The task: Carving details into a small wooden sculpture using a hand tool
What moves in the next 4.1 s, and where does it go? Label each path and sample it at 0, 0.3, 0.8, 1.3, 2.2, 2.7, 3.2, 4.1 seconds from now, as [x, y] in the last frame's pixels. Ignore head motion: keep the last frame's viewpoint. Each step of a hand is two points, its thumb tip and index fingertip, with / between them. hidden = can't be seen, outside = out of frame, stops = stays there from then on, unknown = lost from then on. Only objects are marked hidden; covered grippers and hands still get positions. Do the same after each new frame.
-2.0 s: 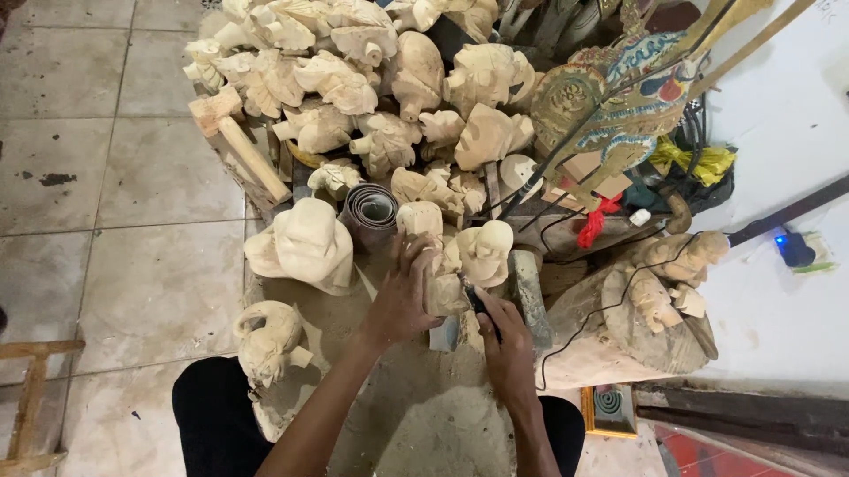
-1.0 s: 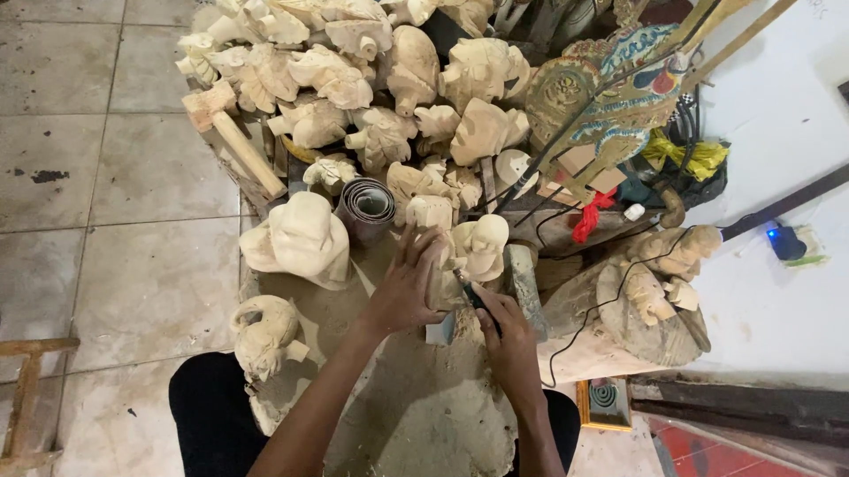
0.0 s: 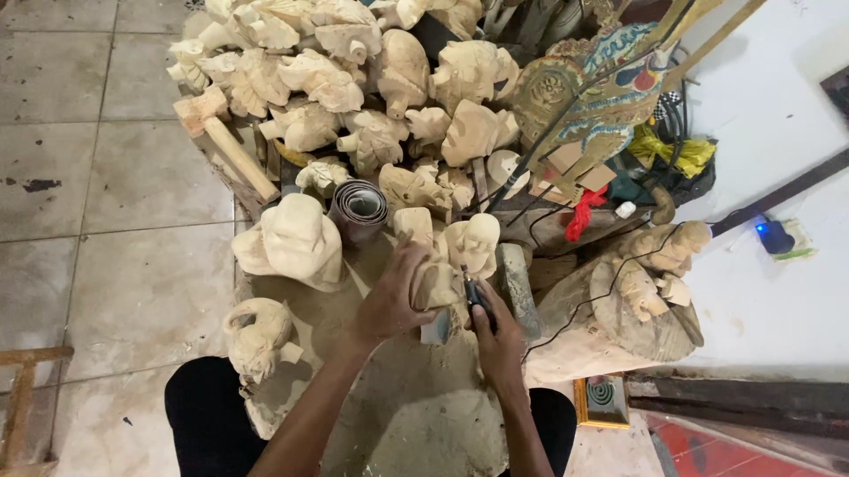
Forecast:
small pale wooden sculpture: [428, 265] [414, 264] [409, 264] [423, 264] [420, 276] [421, 278] [417, 289] [421, 276]
black corded rotary carving tool: [478, 299] [450, 302] [451, 295] [462, 295] [459, 288] [470, 313] [467, 305] [460, 258]
left hand: [442, 309]/[436, 244] [422, 311]/[409, 240] [425, 308]/[401, 243] [430, 311]/[433, 246] [433, 316]/[422, 243] [432, 313]/[422, 245] [431, 256]/[413, 241] [414, 218]/[409, 229]
right hand: [480, 308]/[486, 277] [454, 301]/[455, 276] [431, 303]/[444, 270] [448, 301]/[453, 272] [450, 288]/[446, 270] [469, 313]/[471, 291] [466, 307]/[465, 288] [467, 264]/[461, 236]

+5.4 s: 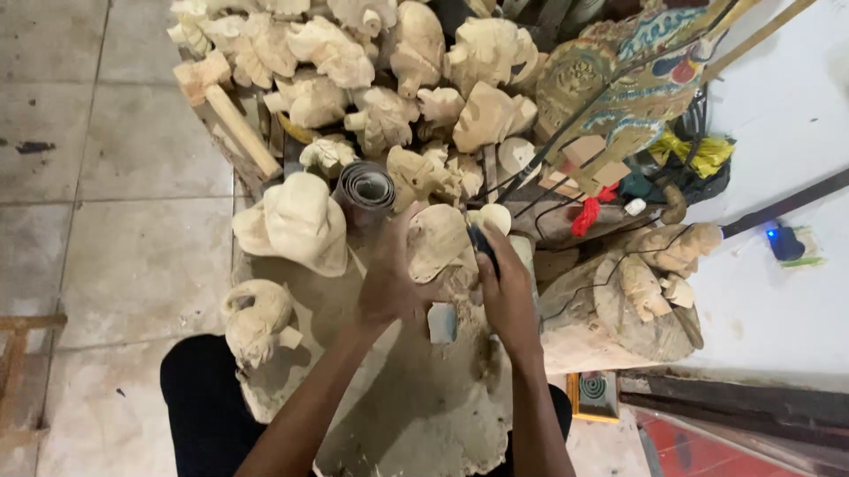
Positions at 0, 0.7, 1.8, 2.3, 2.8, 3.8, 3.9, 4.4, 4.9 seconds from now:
black corded rotary carving tool: [482, 246] [468, 280] [465, 289] [457, 290] [457, 300] [451, 312] [455, 303] [451, 313] [468, 305]
left hand: [459, 273]/[418, 197] [435, 274]/[407, 209] [444, 277]/[414, 212] [449, 283]/[419, 213] [450, 282]/[419, 212] [449, 280]/[424, 208] [451, 282]/[419, 208] [449, 274]/[422, 208] [442, 271]/[415, 213]
right hand: [483, 250]/[484, 223] [469, 283]/[468, 274] [461, 296]/[459, 273] [458, 303]/[455, 282] [454, 312]/[453, 280] [449, 322]/[446, 294] [455, 314]/[453, 295] [449, 322]/[446, 304] [463, 311]/[455, 287]

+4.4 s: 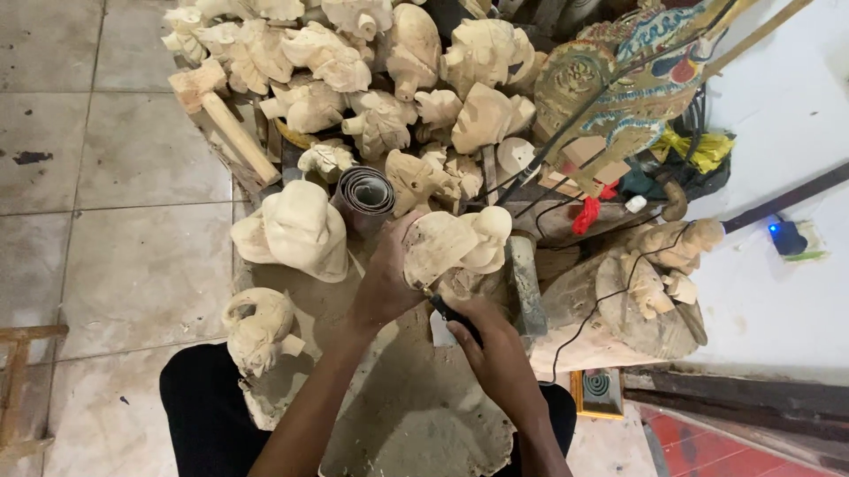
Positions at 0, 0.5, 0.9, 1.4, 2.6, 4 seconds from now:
black corded rotary carving tool: [452, 315] [469, 306] [478, 293] [490, 270] [482, 260] [456, 266]
left hand: [449, 276]/[420, 210] [441, 273]/[413, 215] [442, 274]/[414, 209] [442, 275]/[413, 212] [449, 278]/[422, 224] [456, 277]/[417, 230]
right hand: [450, 324]/[446, 306] [464, 313]/[455, 289] [471, 293]/[467, 271] [490, 270]/[486, 246] [483, 266]/[483, 241] [459, 273]/[452, 247]

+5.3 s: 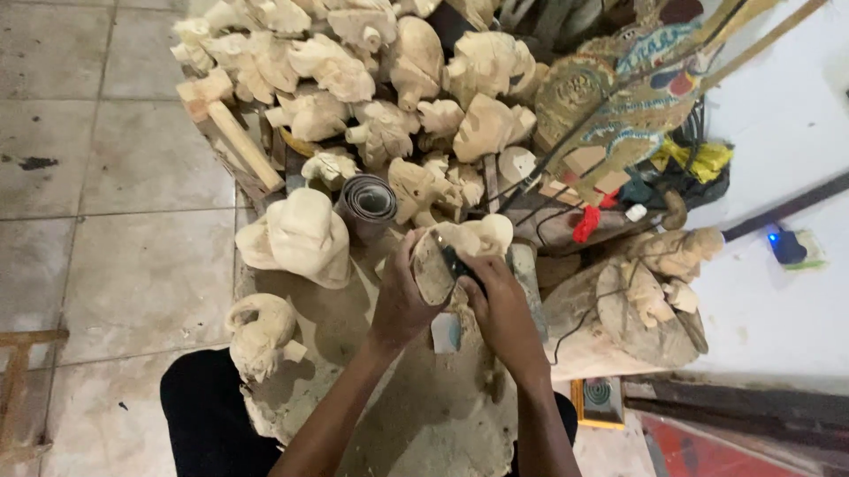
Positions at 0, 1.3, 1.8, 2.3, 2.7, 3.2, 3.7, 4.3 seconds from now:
black corded rotary carving tool: [459, 266] [472, 284] [488, 284] [490, 276] [475, 276] [473, 275] [468, 276] [463, 283]
left hand: [458, 282]/[413, 230] [453, 283]/[407, 226] [451, 284]/[409, 224] [444, 281]/[399, 220] stops
right hand: [466, 269]/[458, 246] [470, 293]/[459, 273] [482, 302]/[484, 257] [493, 282]/[485, 248] [484, 288]/[475, 252] [482, 289]/[473, 251] [477, 289]/[467, 254] [472, 297]/[463, 259]

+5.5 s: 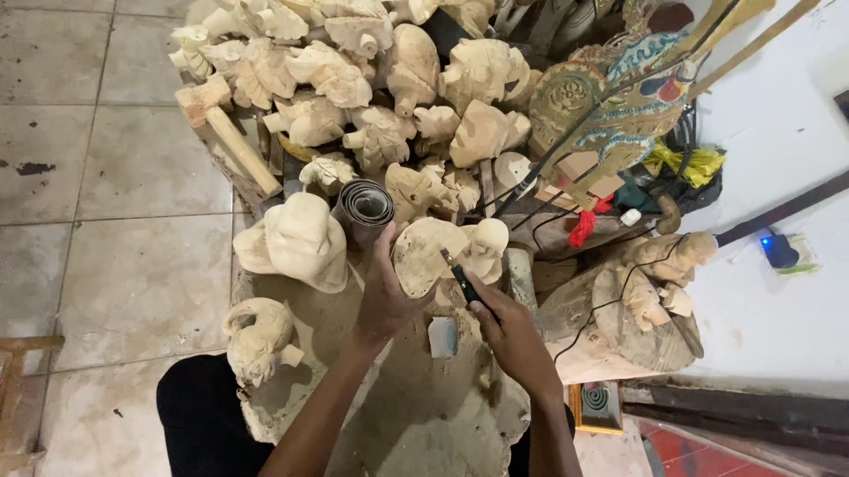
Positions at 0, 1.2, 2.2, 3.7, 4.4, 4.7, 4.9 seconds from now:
black corded rotary carving tool: [466, 285] [489, 289] [484, 287] [468, 286] [469, 292] [468, 290] [468, 277]
right hand: [470, 303]/[463, 267] [475, 313]/[486, 256] [479, 323]/[486, 266] [475, 310]/[467, 273] [473, 315]/[464, 281] [472, 312]/[461, 269] [479, 302]/[472, 262]

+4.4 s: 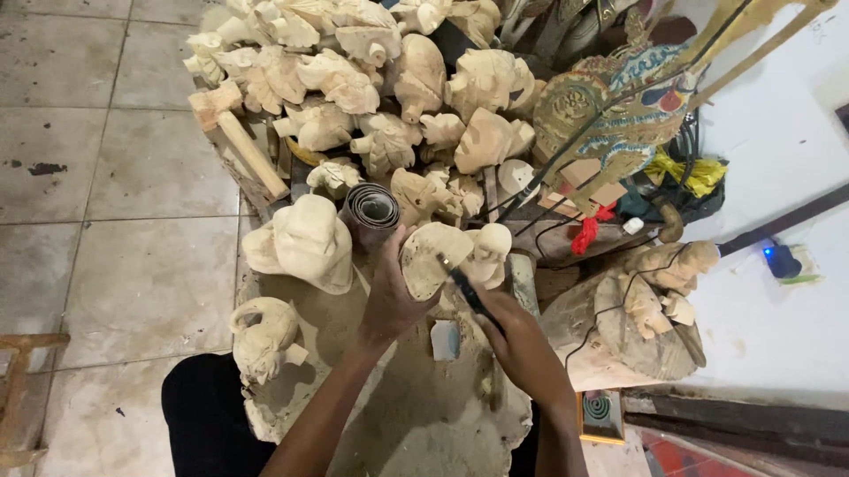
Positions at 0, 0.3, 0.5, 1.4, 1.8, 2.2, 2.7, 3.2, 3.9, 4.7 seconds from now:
black corded rotary carving tool: [471, 294] [469, 293] [470, 280] [461, 287] [462, 296] [458, 285] [452, 276] stops
right hand: [475, 317]/[466, 284] [473, 314]/[463, 272] [480, 305]/[474, 265] [475, 311]/[464, 272] [474, 309]/[459, 273] [474, 301]/[459, 271] [473, 293]/[460, 262] [474, 288]/[459, 255] stops

